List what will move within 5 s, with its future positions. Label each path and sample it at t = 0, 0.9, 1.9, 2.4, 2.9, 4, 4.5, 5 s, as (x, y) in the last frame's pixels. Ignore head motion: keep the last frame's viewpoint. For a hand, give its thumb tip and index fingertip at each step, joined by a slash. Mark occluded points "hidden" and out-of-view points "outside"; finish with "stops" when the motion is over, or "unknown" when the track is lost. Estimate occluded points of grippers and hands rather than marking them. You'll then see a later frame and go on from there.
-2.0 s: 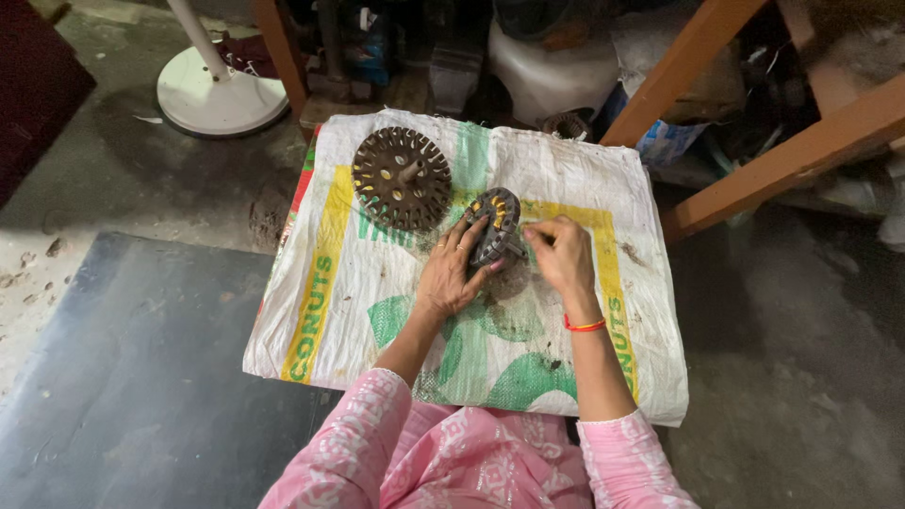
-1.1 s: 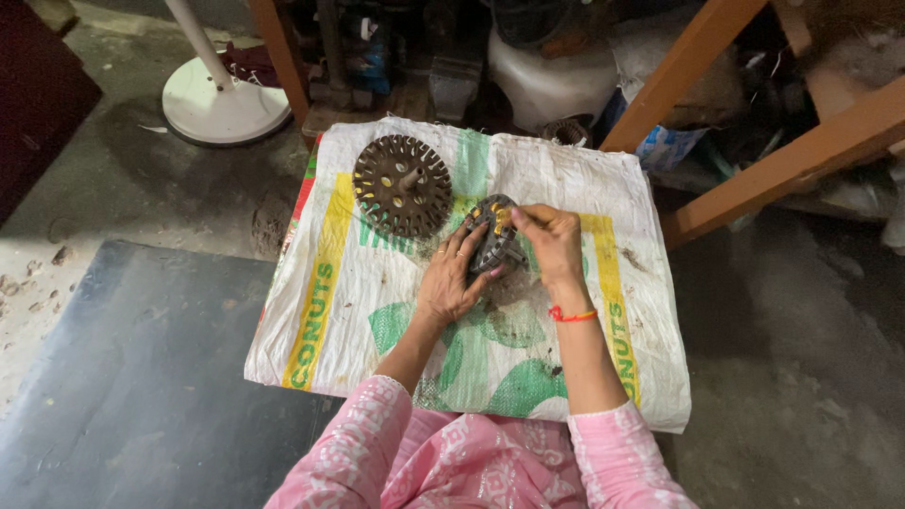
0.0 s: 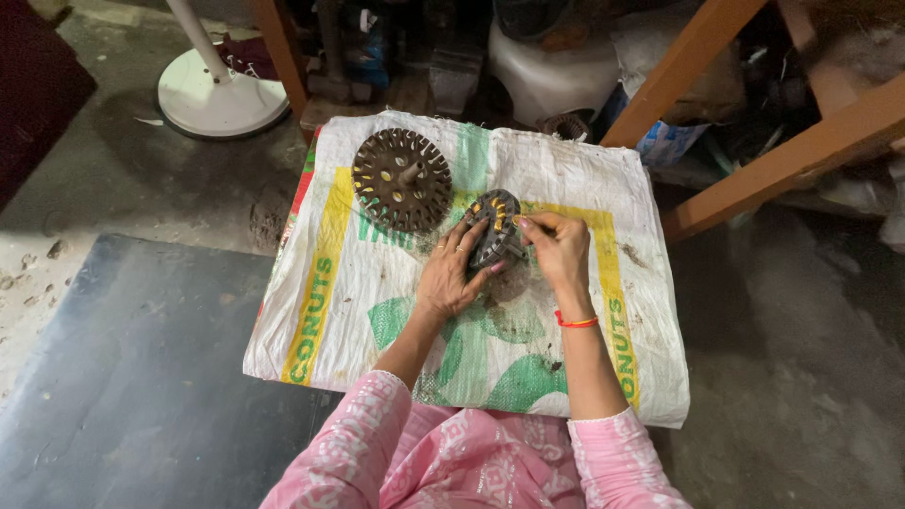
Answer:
thin yellow winding wire: (515, 219) (521, 242) (517, 206) (514, 248) (518, 208) (527, 230) (513, 209) (518, 225)
right hand: (523, 222)/(522, 218) (527, 245)/(526, 242) (523, 207)/(519, 204) (518, 251)/(524, 252) (543, 210)/(536, 206) (531, 231)/(535, 229) (523, 208)/(515, 216) (524, 229)/(520, 229)

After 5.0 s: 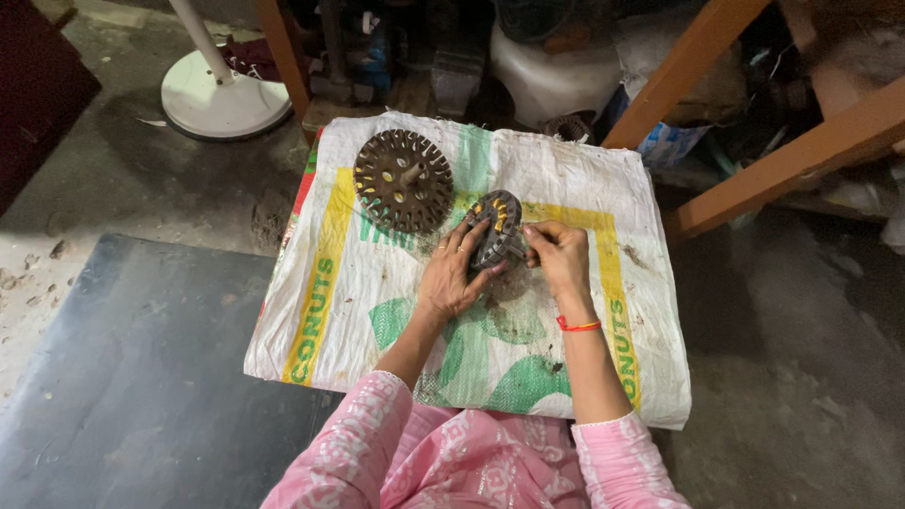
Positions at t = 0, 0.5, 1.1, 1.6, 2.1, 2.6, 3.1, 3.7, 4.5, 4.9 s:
thin yellow winding wire: (520, 226) (522, 244) (522, 209) (516, 228) (529, 228) (518, 256) (536, 224) (526, 217) (520, 206) (510, 212)
right hand: (527, 230)/(522, 231) (525, 246)/(530, 252) (538, 207)/(531, 204) (524, 234)/(518, 234) (534, 230)/(530, 230) (519, 259)/(522, 262) (554, 223)/(551, 225) (529, 221)/(531, 217) (530, 209)/(523, 206) (521, 215)/(512, 218)

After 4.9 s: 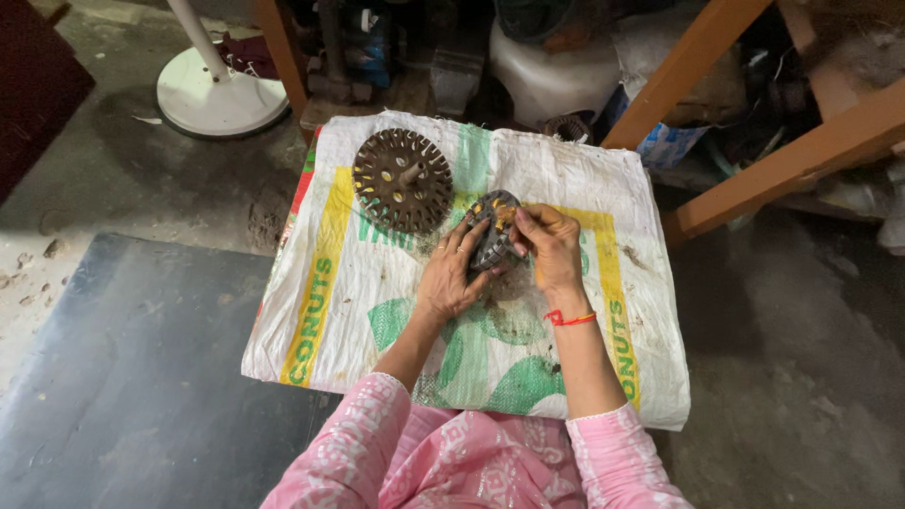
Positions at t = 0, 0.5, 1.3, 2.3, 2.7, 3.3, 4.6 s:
thin yellow winding wire: (511, 212) (537, 223) (532, 231) (519, 242) (513, 247) (524, 208) (532, 208)
right hand: (521, 215)/(513, 218) (546, 225)/(540, 228) (536, 231)/(530, 238) (522, 242)/(523, 246) (517, 248)/(530, 255) (530, 212)/(526, 207) (538, 213)/(536, 211)

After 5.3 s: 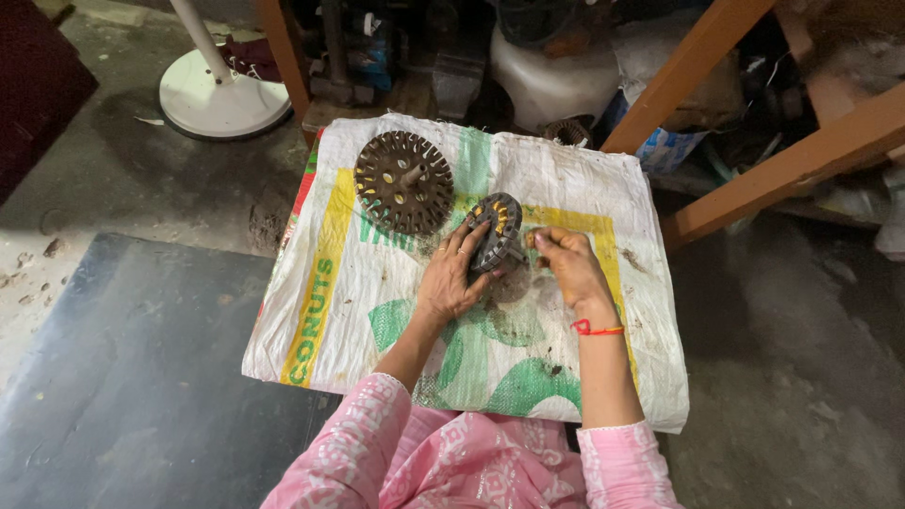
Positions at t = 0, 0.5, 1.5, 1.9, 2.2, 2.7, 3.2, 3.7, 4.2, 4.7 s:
thin yellow winding wire: (530, 236) (527, 203) (522, 241) (534, 225) (518, 209) (513, 212) (521, 237) (537, 221) (516, 225) (518, 199)
right hand: (536, 236)/(528, 240) (538, 203)/(531, 201) (524, 243)/(527, 241) (537, 226)/(532, 229) (529, 213)/(523, 209) (521, 217)/(515, 214) (522, 236)/(524, 238) (543, 221)/(535, 227) (524, 228)/(517, 231) (526, 203)/(518, 202)

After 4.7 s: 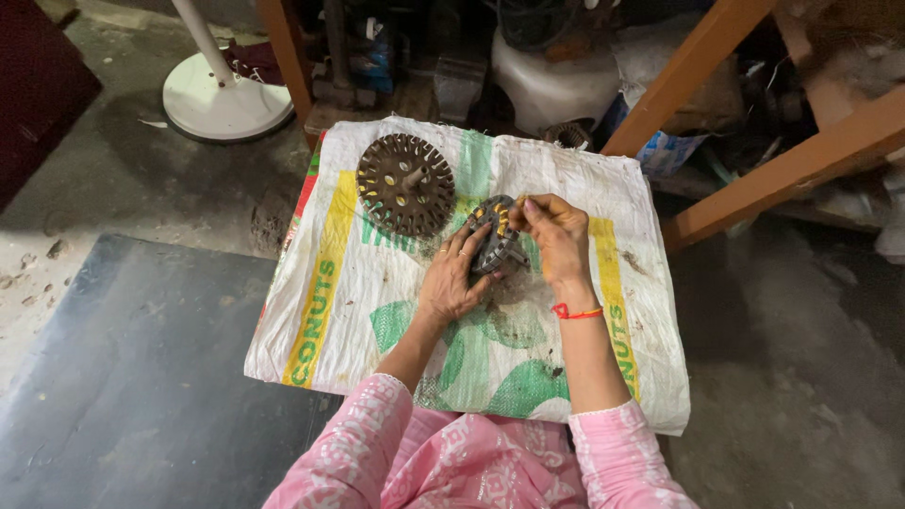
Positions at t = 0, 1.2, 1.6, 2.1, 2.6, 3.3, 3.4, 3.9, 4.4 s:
thin yellow winding wire: (520, 201) (522, 216) (512, 227) (522, 232) (515, 260) (531, 221) (530, 212) (519, 218) (520, 241)
right hand: (529, 204)/(520, 203) (529, 217)/(524, 215) (519, 232)/(514, 233) (526, 238)/(528, 237) (516, 263)/(522, 275) (538, 223)/(530, 231) (540, 216)/(533, 214) (530, 220)/(522, 223) (523, 248)/(529, 243)

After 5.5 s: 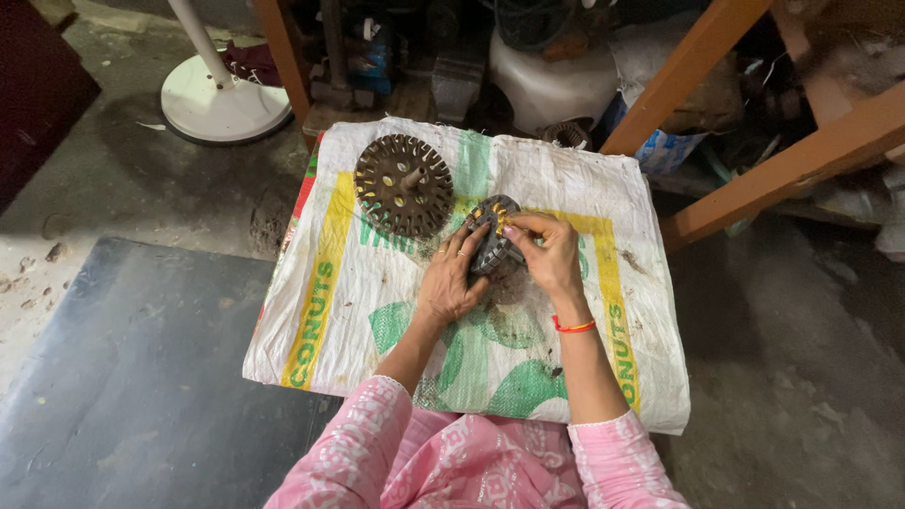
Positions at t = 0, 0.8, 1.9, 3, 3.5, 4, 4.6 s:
thin yellow winding wire: (502, 223) (521, 204) (534, 234) (526, 217) (499, 223) (492, 217) (495, 207)
left hand: (485, 280)/(483, 223) (485, 283)/(482, 224) (484, 281)/(482, 222) (501, 220)/(502, 210) (487, 227)/(487, 221) (478, 220)/(479, 202) (484, 205)/(491, 201)
right hand: (508, 228)/(509, 219) (528, 212)/(522, 206) (541, 233)/(535, 236) (557, 220)/(549, 211) (527, 246)/(530, 237) (501, 258)/(508, 249) (505, 253)/(512, 249)

